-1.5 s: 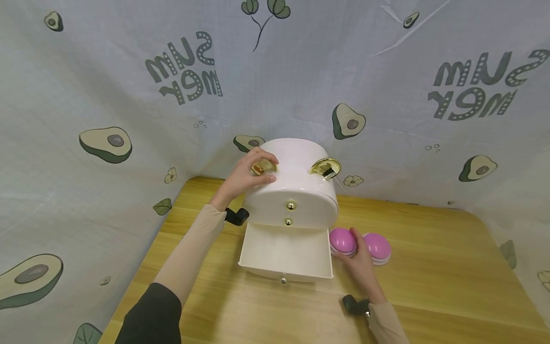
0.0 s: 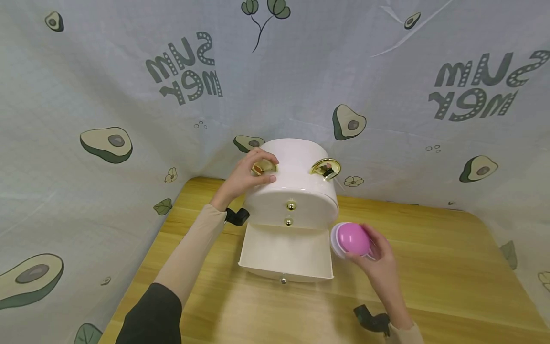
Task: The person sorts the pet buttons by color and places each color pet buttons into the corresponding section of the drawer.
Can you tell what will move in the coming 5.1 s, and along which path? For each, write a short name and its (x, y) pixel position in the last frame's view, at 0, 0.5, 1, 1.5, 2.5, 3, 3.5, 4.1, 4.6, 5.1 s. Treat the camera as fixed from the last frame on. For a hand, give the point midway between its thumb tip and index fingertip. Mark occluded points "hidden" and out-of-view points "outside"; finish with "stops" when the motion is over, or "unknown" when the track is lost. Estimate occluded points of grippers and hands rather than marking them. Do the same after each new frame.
pink pet button: (351, 240) (326, 243) (292, 245) (267, 248) (282, 255) stops
right hand: (366, 240) (340, 244) (306, 244) (279, 247) (300, 247) (335, 244) (363, 245) (385, 252) (393, 250) (395, 248)

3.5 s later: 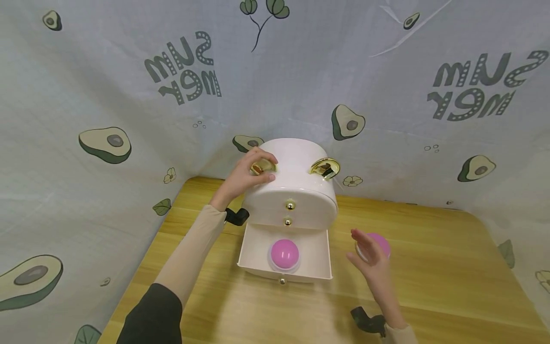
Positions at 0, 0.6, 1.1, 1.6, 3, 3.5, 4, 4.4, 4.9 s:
pink pet button: (376, 247) (376, 247) (376, 247) (373, 248) (368, 245) (341, 247) (291, 248) (265, 246) (255, 248)
right hand: (363, 244) (384, 250) (392, 249) (394, 247) (386, 244) (358, 246) (308, 246) (280, 245) (269, 246)

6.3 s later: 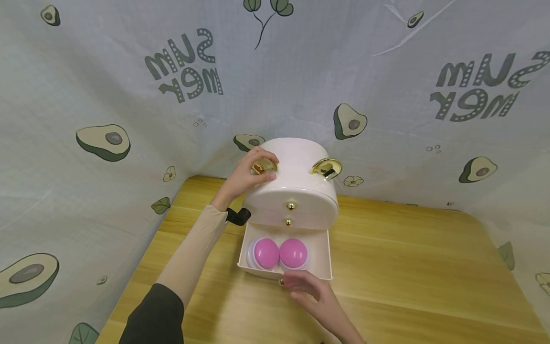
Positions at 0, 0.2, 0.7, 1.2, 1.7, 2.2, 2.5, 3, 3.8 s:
white drawer with gold knob: (285, 254) (285, 254) (285, 254) (284, 251) (285, 246) (287, 237) (287, 236) (287, 234) hidden
right hand: (299, 286) (294, 295) (288, 294) (287, 285) (287, 273) (289, 256) (289, 252) (289, 245) unknown

